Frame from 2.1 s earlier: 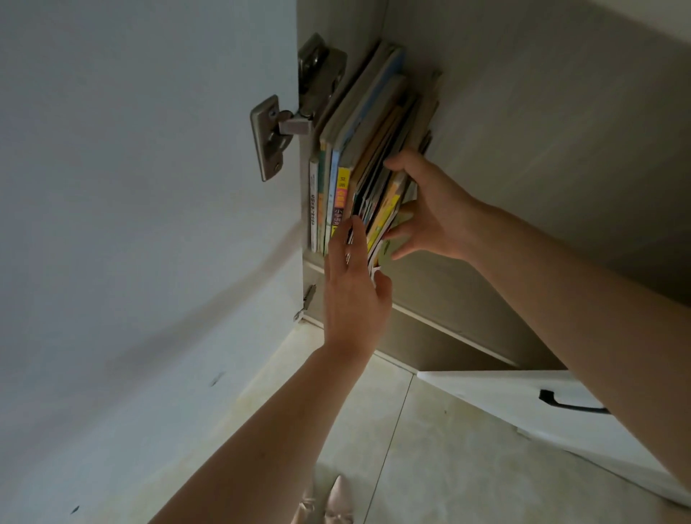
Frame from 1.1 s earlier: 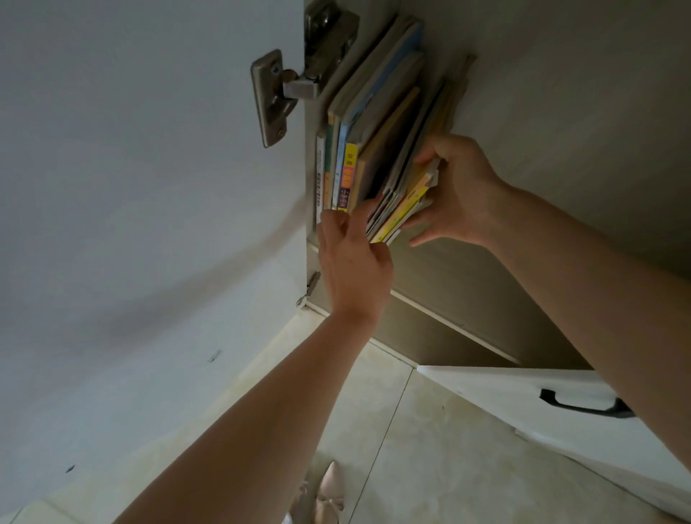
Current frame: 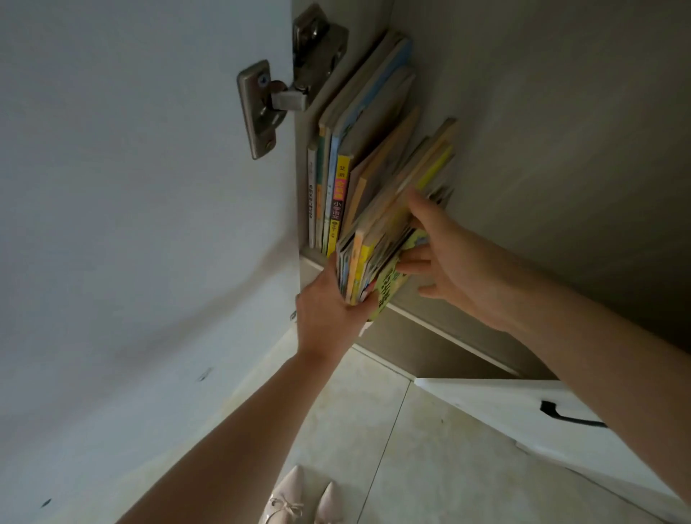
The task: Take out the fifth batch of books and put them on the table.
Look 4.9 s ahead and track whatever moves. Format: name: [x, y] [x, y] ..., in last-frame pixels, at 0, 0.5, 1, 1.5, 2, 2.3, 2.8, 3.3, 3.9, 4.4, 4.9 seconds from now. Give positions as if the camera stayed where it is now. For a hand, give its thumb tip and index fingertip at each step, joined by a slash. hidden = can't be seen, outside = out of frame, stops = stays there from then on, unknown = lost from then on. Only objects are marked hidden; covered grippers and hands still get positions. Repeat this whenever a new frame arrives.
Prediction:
stack of picture books with lime-green cover: [391, 225] [391, 245] [377, 275] [415, 362] outside hidden hidden hidden hidden hidden hidden
left hand: [376, 286]/[350, 257] [354, 303]/[335, 269] [352, 328]/[343, 280] [354, 365]/[343, 329] outside unknown
right hand: [397, 201]/[382, 212] [419, 273]/[414, 236] [412, 283]/[410, 252] [454, 336]/[449, 316] outside unknown

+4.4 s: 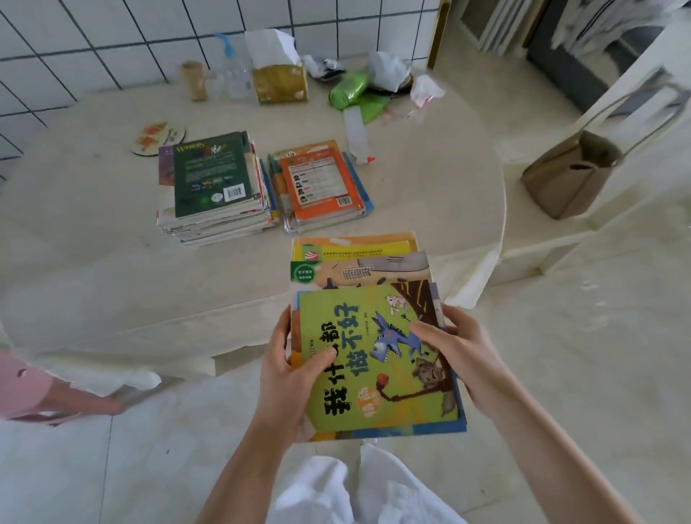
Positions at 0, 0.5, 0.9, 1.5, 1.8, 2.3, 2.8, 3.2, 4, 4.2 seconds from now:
stack of picture books with lime-green cover: [373, 340] [343, 236] [322, 195] [328, 211] [329, 216] [330, 219] [326, 207] [336, 162] [319, 170] [319, 169]
left hand: [334, 351]/[303, 309] [316, 247]/[282, 220] [304, 232]/[286, 200] [308, 220]/[285, 214] [297, 240]/[288, 226] [297, 241]/[289, 229] [298, 235]/[290, 220] [309, 191]/[304, 184] [294, 184]/[293, 183] [299, 172]/[269, 174]
right hand: [408, 325]/[420, 310] [375, 227]/[376, 224] [358, 204]/[360, 181] [365, 224]/[359, 195] [362, 225]/[360, 199] [363, 225]/[360, 207] [363, 211]/[359, 190] [369, 165]/[367, 157] [345, 168]/[341, 173] [343, 168]/[340, 172]

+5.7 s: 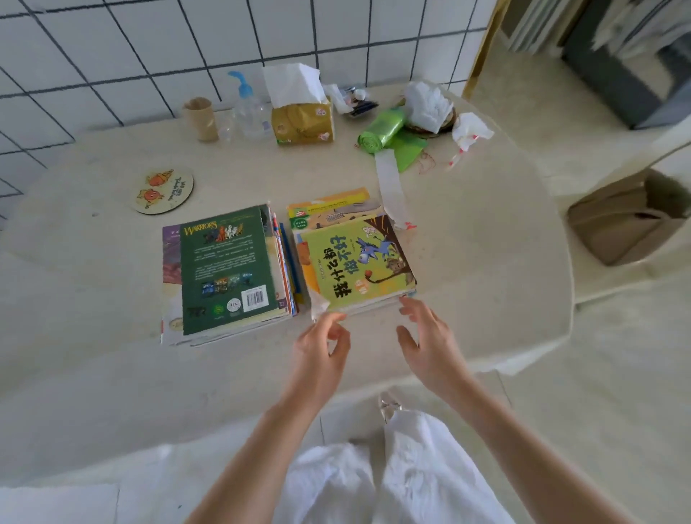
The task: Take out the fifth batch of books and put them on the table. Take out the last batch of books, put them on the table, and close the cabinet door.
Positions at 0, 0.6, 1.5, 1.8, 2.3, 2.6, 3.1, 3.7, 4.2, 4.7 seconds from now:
left hand: [347, 333]/[348, 316] [440, 458]/[451, 447] outside unknown
right hand: [403, 331]/[402, 303] outside/[513, 502] unknown

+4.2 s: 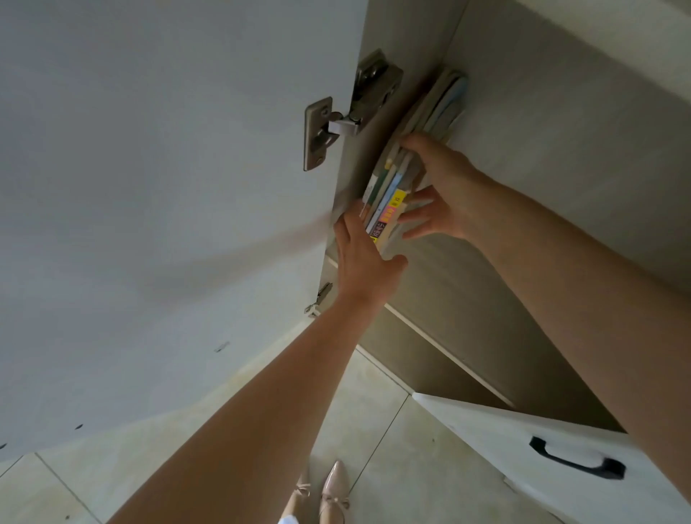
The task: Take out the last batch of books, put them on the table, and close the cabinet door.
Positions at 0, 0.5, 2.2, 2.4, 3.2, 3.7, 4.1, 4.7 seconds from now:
stack of books with white and blue covers: [408, 162] [419, 168] hidden [397, 282] [377, 425] outside hidden hidden
left hand: [396, 261]/[364, 200] [402, 238]/[371, 204] unknown
right hand: [393, 143]/[396, 170] [397, 158]/[393, 180] unknown

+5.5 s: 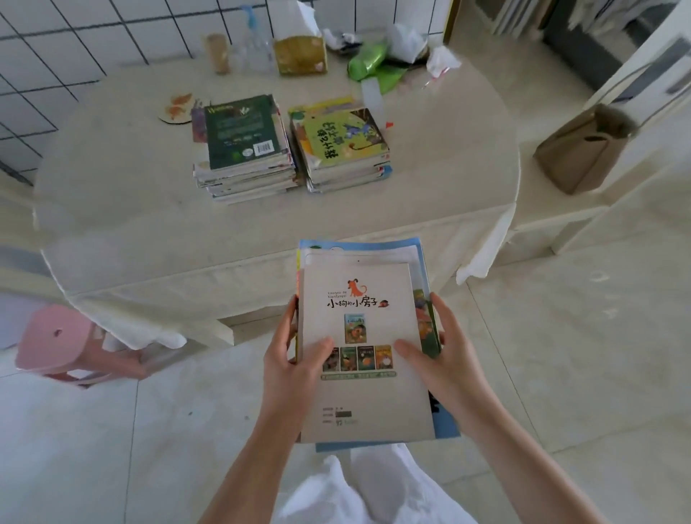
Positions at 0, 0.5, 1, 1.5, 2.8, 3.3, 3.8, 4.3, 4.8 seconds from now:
stack of books with white and blue covers: [369, 344] [333, 220] [329, 161] [364, 159] [361, 123] [347, 84] [340, 100] [335, 103] [334, 106]
left hand: [328, 339]/[301, 294] [299, 229]/[263, 189] [306, 192]/[291, 153] [346, 175]/[325, 171] [341, 161]/[319, 130] [325, 93]/[303, 89] [323, 103]/[300, 91] [319, 112]/[294, 97] [320, 113]/[295, 92]
right hand: [397, 346]/[423, 291] [359, 233]/[367, 209] [357, 187]/[373, 152] [388, 180]/[392, 146] [392, 136]/[384, 115] [369, 78]/[364, 70] [363, 99]/[363, 80] [354, 103]/[354, 83] [347, 113]/[358, 91]

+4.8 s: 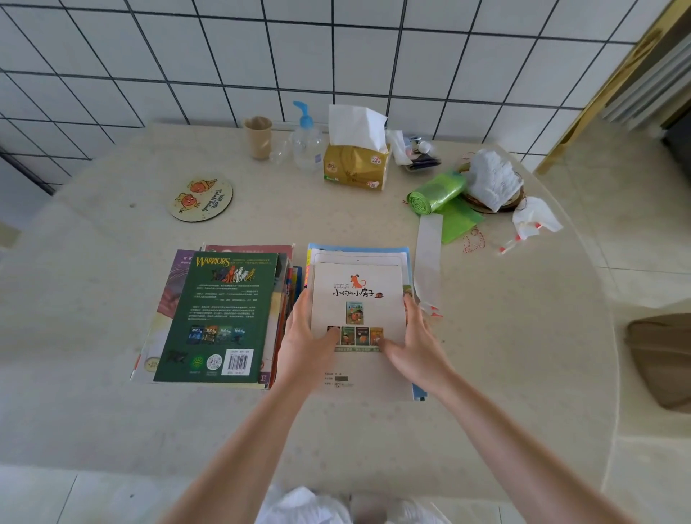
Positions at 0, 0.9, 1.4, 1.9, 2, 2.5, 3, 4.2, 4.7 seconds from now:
stack of books with white and blue covers: [360, 321] [350, 331] [350, 331] [350, 331] [350, 331] hidden hidden hidden hidden
left hand: [335, 328]/[311, 283] [340, 403]/[332, 360] [303, 508]/[316, 469] outside outside outside unknown
right hand: [374, 336]/[403, 291] [442, 412]/[446, 373] [389, 521]/[402, 479] outside outside unknown

